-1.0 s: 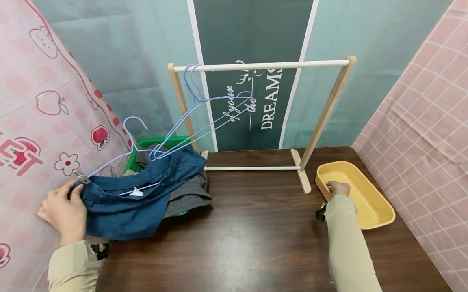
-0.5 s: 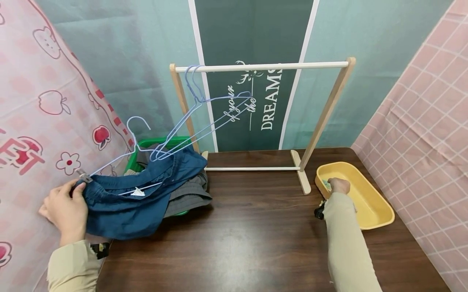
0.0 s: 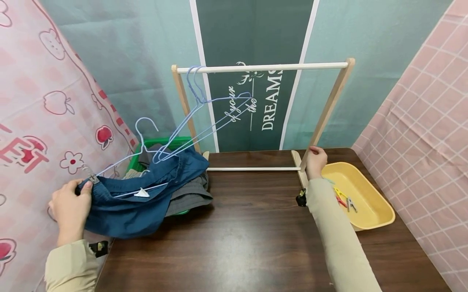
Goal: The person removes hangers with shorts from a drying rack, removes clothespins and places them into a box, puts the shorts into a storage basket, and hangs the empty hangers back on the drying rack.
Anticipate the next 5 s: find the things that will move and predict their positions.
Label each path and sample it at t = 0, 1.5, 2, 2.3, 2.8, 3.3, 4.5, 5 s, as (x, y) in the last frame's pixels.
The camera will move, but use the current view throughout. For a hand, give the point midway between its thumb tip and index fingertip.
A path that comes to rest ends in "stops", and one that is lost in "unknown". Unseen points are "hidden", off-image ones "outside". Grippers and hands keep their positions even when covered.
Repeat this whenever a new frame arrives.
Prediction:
light blue wire hanger: (143, 168) (162, 164) (174, 160) (177, 159) (184, 160) (169, 168) (166, 166) (165, 166)
gray clothespin: (91, 177) (91, 177) (91, 177) (128, 164) (133, 166) (145, 154) (275, 133) (323, 161)
left hand: (84, 182) (109, 171) (115, 172) (119, 171) (124, 172) (123, 172) (112, 177) (111, 178)
right hand: (317, 150) (159, 151) (134, 160) (129, 163) (133, 163) (150, 147) (288, 129) (340, 160)

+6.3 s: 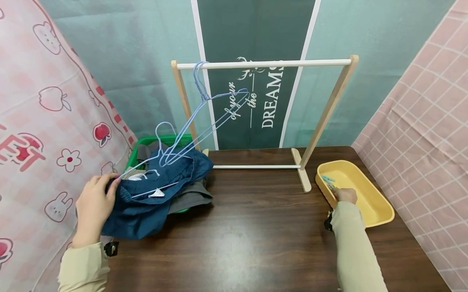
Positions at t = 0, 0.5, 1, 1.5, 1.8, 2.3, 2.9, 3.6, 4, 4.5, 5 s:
light blue wire hanger: (157, 167) (156, 167) (155, 167) (154, 168) (154, 169) (155, 169) (149, 168) (140, 165) (136, 168) (132, 169) (128, 167)
left hand: (117, 179) (112, 178) (108, 177) (107, 179) (108, 179) (118, 181) (105, 184) (99, 186) (94, 191) (94, 197) (93, 198)

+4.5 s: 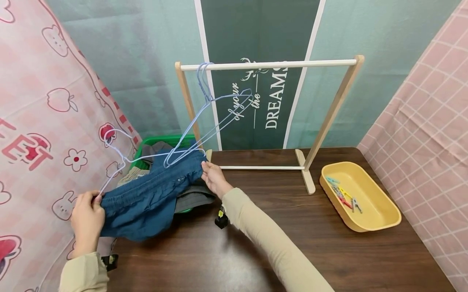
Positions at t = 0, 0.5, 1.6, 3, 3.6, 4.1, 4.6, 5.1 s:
dark blue shorts: (146, 198) (149, 198) (162, 190) (147, 198) stops
light blue wire hanger: (136, 169) (132, 167) (135, 148) (141, 125) (123, 109) (157, 118) (206, 128) (233, 123)
left hand: (98, 196) (97, 196) (126, 172) (128, 156) (116, 148) (138, 147) (179, 148) (210, 143)
right hand: (205, 161) (197, 170) (208, 170) (337, 110) (337, 111) stops

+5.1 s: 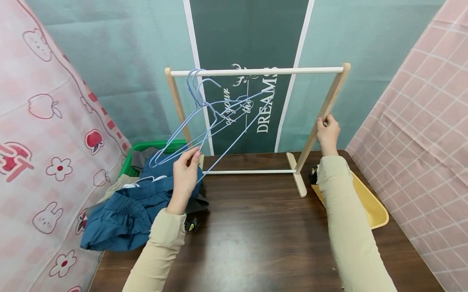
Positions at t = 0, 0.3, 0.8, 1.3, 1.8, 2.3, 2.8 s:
light blue wire hanger: (225, 128) (232, 122) (232, 113) (235, 111) (236, 116) (236, 118) hidden
left hand: (202, 149) (211, 143) (218, 135) (223, 133) (224, 135) (224, 138) unknown

